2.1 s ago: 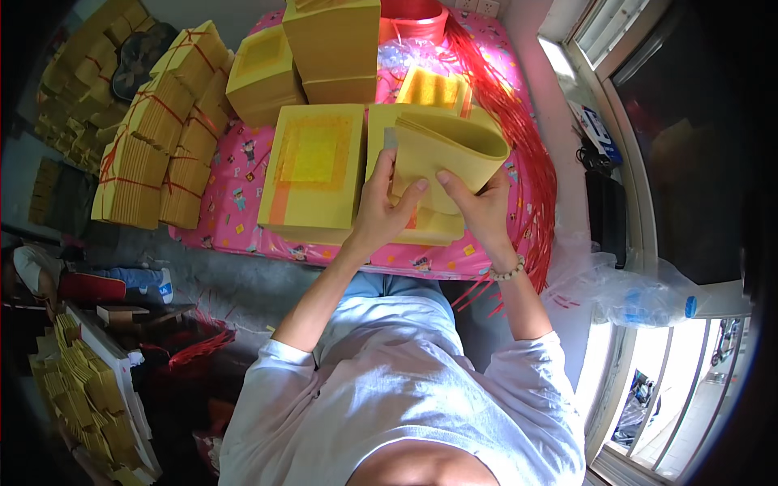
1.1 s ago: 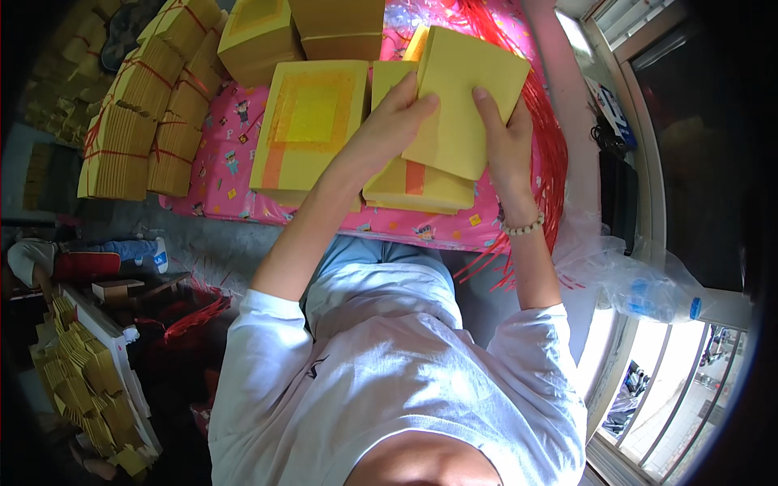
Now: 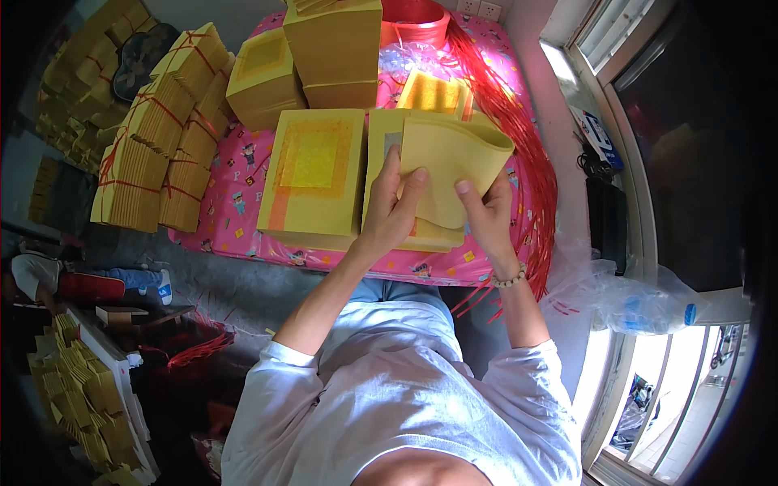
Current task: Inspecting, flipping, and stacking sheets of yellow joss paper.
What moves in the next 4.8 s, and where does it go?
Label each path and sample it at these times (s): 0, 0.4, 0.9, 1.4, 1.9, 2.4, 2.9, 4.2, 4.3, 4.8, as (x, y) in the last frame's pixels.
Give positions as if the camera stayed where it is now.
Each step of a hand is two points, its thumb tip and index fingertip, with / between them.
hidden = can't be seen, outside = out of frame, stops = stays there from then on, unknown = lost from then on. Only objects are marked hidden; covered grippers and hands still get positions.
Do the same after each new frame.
folded bunch of yellow joss paper: (450, 164) (453, 167) (449, 169) (443, 172) (441, 175) (441, 169) (461, 172) (484, 200) stops
left hand: (425, 170)/(426, 149) (430, 170)/(428, 144) (421, 165)/(419, 141) (427, 145)/(432, 134) (427, 144)/(434, 139) (413, 164)/(411, 140) (427, 162)/(424, 135) (450, 165)/(456, 157) stops
right hand: (456, 180)/(468, 149) (468, 173)/(473, 150) (459, 179)/(465, 151) (462, 147)/(453, 141) (462, 145)/(452, 141) (446, 179)/(453, 147) (468, 170)/(464, 156) (490, 196)/(477, 205) (490, 203)/(476, 209) (490, 215)/(475, 217)

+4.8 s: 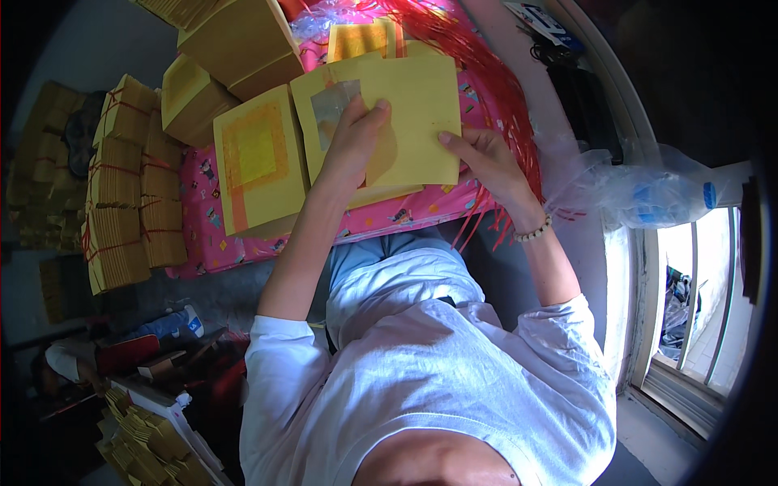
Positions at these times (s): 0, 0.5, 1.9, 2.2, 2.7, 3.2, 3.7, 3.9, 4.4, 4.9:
folded bunch of yellow joss paper: (410, 122) (407, 114) (465, 113) (457, 125) (455, 138) (409, 129) stops
left hand: (387, 101)/(391, 91) (381, 100)/(382, 89) (413, 174)/(416, 166) (415, 183)/(419, 174) (365, 182)/(363, 167) (355, 198)/(354, 173) (354, 195)/(356, 181) (352, 191)/(353, 181) (351, 180)/(352, 176) (350, 177)/(350, 174)
right hand: (443, 137)/(431, 145) (447, 164)/(436, 167) (502, 113)/(506, 103) (486, 132)/(489, 120) (493, 134)/(496, 136) (447, 140)/(448, 115) (406, 186)/(388, 161) (404, 183)/(387, 157) (411, 180)/(396, 158) (413, 176)/(402, 157)

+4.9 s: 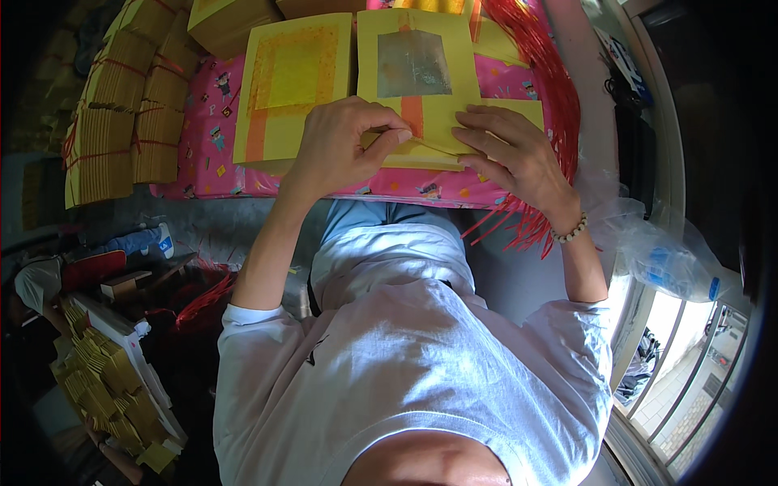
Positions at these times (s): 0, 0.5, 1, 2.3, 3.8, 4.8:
bunch of yellow joss paper with silver foil: (415, 80) (414, 81) (414, 79) (415, 75) (417, 71) (415, 52)
left hand: (404, 135)/(403, 131) (406, 136)/(403, 133) (406, 136)/(404, 132) (400, 129)/(397, 127) (404, 134)/(405, 120) (412, 109)/(430, 82)
right hand: (470, 157)/(466, 134) (470, 159)/(468, 136) (469, 160)/(469, 134) (485, 143)/(457, 112) (491, 148)/(485, 137) (474, 110)/(473, 82)

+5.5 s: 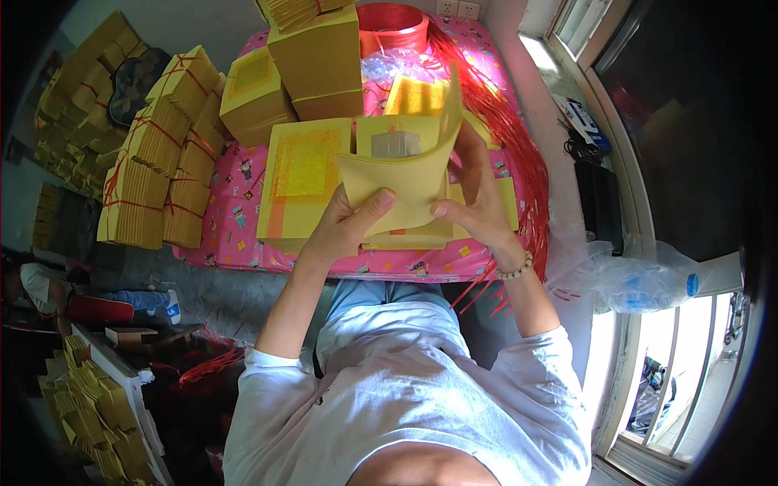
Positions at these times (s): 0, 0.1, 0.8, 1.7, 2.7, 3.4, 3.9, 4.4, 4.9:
bunch of yellow joss paper with silver foil: (407, 180) (408, 185) (444, 212) (431, 192) (416, 177) (419, 205) (421, 213) (426, 209) (435, 190)
left hand: (389, 193)/(401, 170) (386, 200)/(399, 175) (374, 196)/(390, 181) (359, 176)/(366, 163) (351, 179)/(356, 158) (332, 207)/(369, 168) (352, 197)/(391, 170) (403, 186)/(402, 156) (413, 177)/(407, 144)
right hand: (433, 213)/(458, 120) (433, 212)/(465, 119) (540, 234)/(502, 198) (546, 188)/(515, 171) (513, 154)/(495, 150) (521, 158)/(500, 157) (476, 163)/(449, 155) (416, 189)/(408, 167) (429, 162)/(422, 152)

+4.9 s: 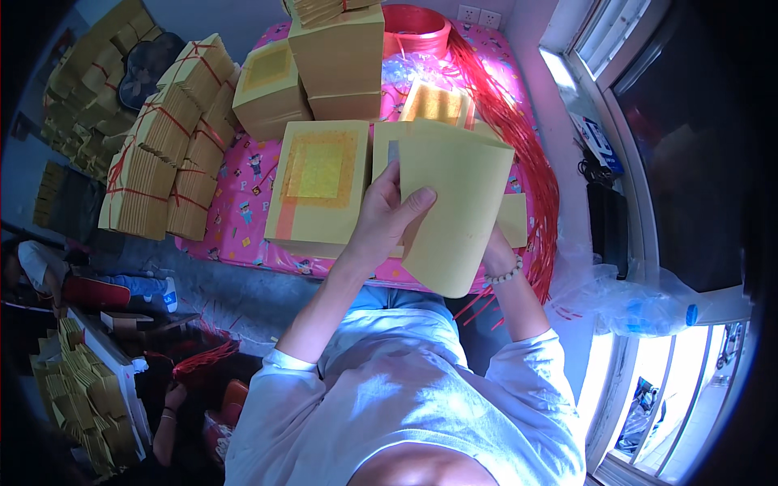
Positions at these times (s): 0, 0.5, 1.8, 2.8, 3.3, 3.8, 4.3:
bunch of yellow joss paper with silver foil: (452, 204) (411, 173) (328, 181) (329, 164) (322, 153) (332, 169) (382, 191)
left hand: (433, 191)/(428, 156) (389, 180)/(387, 167) (314, 192)/(307, 173) (313, 155)/(319, 146) (311, 157)/(313, 139) (316, 179)/(309, 155) (369, 188)/(368, 162)
right hand: (448, 176)/(441, 164) (413, 192)/(430, 143) (340, 201)/(341, 171) (336, 164)/(339, 147) (334, 162)/(337, 139) (345, 181)/(342, 155) (407, 177)/(398, 164)

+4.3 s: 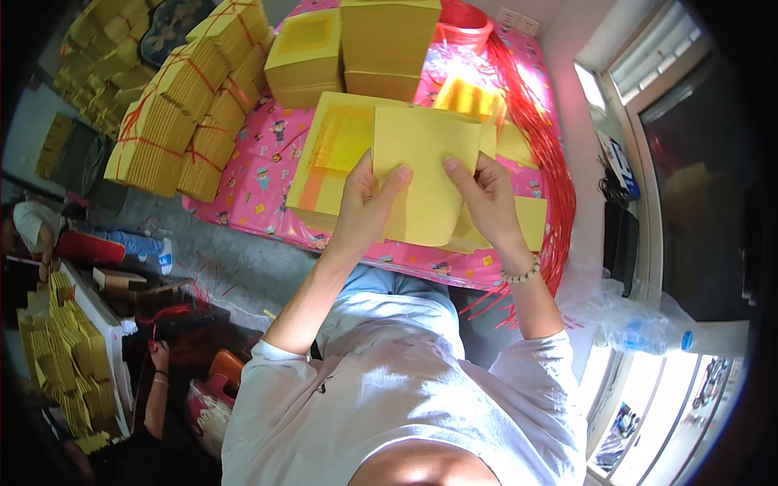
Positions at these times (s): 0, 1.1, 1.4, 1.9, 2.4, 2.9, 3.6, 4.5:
bunch of yellow joss paper with silver foil: (422, 174) (496, 202) (505, 195) (526, 186) (547, 221) (529, 221) (515, 226) (522, 219)
left hand: (412, 169)/(412, 143) (474, 181)/(476, 169) (480, 172)/(483, 164) (501, 163)/(498, 154) (524, 203)/(522, 187) (506, 208)/(511, 179) (487, 205)/(491, 194) (535, 207)/(542, 194)
right hand: (449, 164)/(440, 150) (492, 209)/(480, 209) (498, 214)/(485, 217) (508, 231)/(494, 233) (559, 220)/(551, 211) (540, 234)/(540, 234) (526, 236)/(529, 236) (540, 234)/(552, 231)

